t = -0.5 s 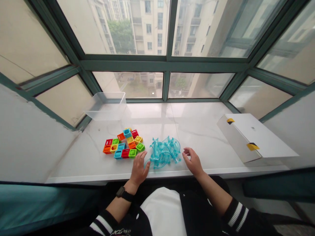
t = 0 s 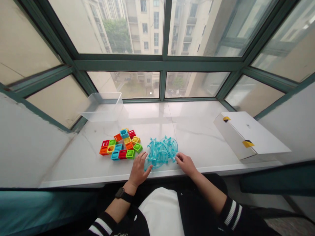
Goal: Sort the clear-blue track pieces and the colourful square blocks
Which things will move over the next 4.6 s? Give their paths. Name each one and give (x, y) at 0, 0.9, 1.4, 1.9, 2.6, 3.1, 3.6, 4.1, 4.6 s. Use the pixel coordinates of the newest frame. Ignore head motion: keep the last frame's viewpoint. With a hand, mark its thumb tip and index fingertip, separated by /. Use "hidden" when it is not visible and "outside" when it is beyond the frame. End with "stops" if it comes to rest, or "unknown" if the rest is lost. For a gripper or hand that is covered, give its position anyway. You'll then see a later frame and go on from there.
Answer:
clear-blue wavy track piece: (170, 148) (190, 137) (199, 134) stops
clear-blue curved track piece: hidden hidden hidden hidden hidden (170, 148) (173, 145) (175, 140) (188, 137)
left hand: (151, 165)/(148, 153) (150, 164)/(149, 153) (150, 164)/(149, 152) (149, 164)/(148, 152) (150, 164)/(148, 152) (152, 164)/(151, 152) (171, 161)/(172, 149) (177, 154)/(177, 146) (191, 145)/(188, 138)
right hand: (176, 157)/(176, 161) (195, 145)/(195, 146) (205, 140)/(204, 141) (202, 141)/(206, 139) (178, 152)/(174, 146) (175, 152)/(171, 147) (177, 150)/(174, 144) (179, 148)/(177, 144) (190, 141)/(189, 140)

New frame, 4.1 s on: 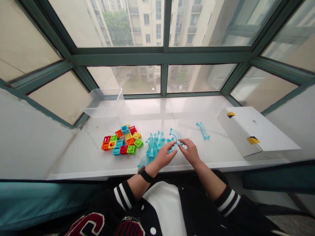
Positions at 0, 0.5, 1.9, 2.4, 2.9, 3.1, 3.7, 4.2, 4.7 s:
clear-blue curved track piece: (176, 136) (189, 133) stops
clear-blue straight track piece: hidden hidden hidden hidden (160, 139) (160, 139) (159, 138) (172, 132) (183, 134)
left hand: (177, 150)/(177, 142) (193, 141)/(190, 134) (194, 142)/(188, 135) (175, 140)/(176, 133) (140, 155)/(140, 148) (149, 161)/(149, 152) (154, 161)/(155, 150) (155, 158)/(154, 147) (172, 150)/(170, 141)
right hand: (180, 144)/(178, 140) (191, 138)/(190, 136) (194, 141)/(190, 136) (196, 140)/(195, 135) (180, 142)/(178, 138) (168, 145)/(165, 140) (162, 144)/(159, 142) (178, 141)/(177, 138) (188, 143)/(187, 139)

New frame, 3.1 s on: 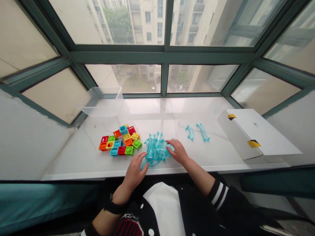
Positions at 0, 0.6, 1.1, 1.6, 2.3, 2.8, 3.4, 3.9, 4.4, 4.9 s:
clear-blue straight track piece: (159, 140) (159, 140) (172, 133) (183, 135) (178, 132) stops
left hand: (147, 163)/(148, 154) (153, 163)/(154, 152) (153, 160)/(153, 149) (172, 152)/(170, 143) (184, 142)/(176, 136) (182, 144)/(177, 137) (183, 143)/(177, 136) (183, 145)/(177, 136) (174, 142)/(172, 133) (149, 146)/(149, 137)
right hand: (167, 147)/(165, 142) (161, 145)/(158, 143) (177, 143)/(177, 140) (188, 145)/(187, 141) (183, 141)/(180, 138) (184, 144)/(182, 138) (184, 143)/(182, 138) (184, 143)/(182, 137) (192, 142)/(190, 136) (190, 140)/(190, 136)

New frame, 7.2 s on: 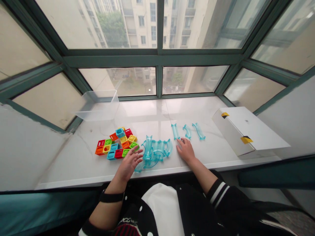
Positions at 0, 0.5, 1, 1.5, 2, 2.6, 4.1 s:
clear-blue wavy track piece: (148, 148) (148, 148) (148, 148) (146, 146) (145, 144) (143, 143) (156, 138)
left hand: (139, 154)/(138, 147) (139, 151)/(139, 158) (146, 157)/(147, 151) (146, 155)/(147, 152) (143, 152)/(144, 149) (143, 150)/(141, 145) (156, 158)/(160, 150)
right hand: (178, 145)/(177, 139) (179, 151)/(175, 146) (174, 154)/(170, 149) (174, 154)/(169, 149) (175, 154)/(170, 149) (174, 154)/(170, 149) (166, 150)/(165, 145)

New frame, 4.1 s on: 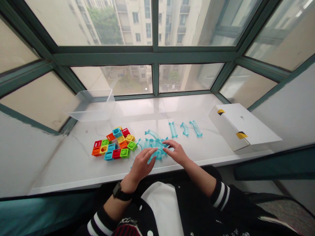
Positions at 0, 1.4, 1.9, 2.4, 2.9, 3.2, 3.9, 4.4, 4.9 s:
clear-blue wavy track piece: (154, 136) (195, 125) stops
left hand: (154, 157)/(158, 149) (136, 157)/(139, 152) (135, 157)/(139, 151) (136, 157)/(139, 151) (136, 158)/(140, 152) (136, 158)/(139, 153) (138, 158)/(140, 152) (138, 159)/(140, 152) (146, 163)/(147, 155)
right hand: (164, 148)/(163, 143) (197, 131)/(197, 130) (197, 134)/(197, 130) (197, 135)/(197, 131) (197, 135)/(197, 131) (197, 135)/(197, 130) (187, 140)/(184, 136) (168, 153)/(163, 152) (169, 151)/(164, 147)

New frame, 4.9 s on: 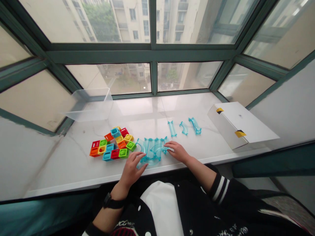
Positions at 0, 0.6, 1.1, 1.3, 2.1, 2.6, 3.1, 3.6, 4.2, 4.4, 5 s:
clear-blue curved track piece: (160, 149) (160, 146) (164, 138) (166, 138) (187, 127) (184, 126) stops
left hand: (146, 163)/(146, 155) (148, 164)/(152, 160) (149, 163)/(151, 161) (149, 164)/(151, 161) (175, 148)/(178, 142) (186, 139)/(184, 131) stops
right hand: (168, 150)/(163, 147) (169, 147)/(164, 144) (171, 145)/(169, 144) (172, 146)/(171, 145) (191, 137)/(188, 135) (189, 133)/(185, 131) (188, 134)/(184, 131) stops

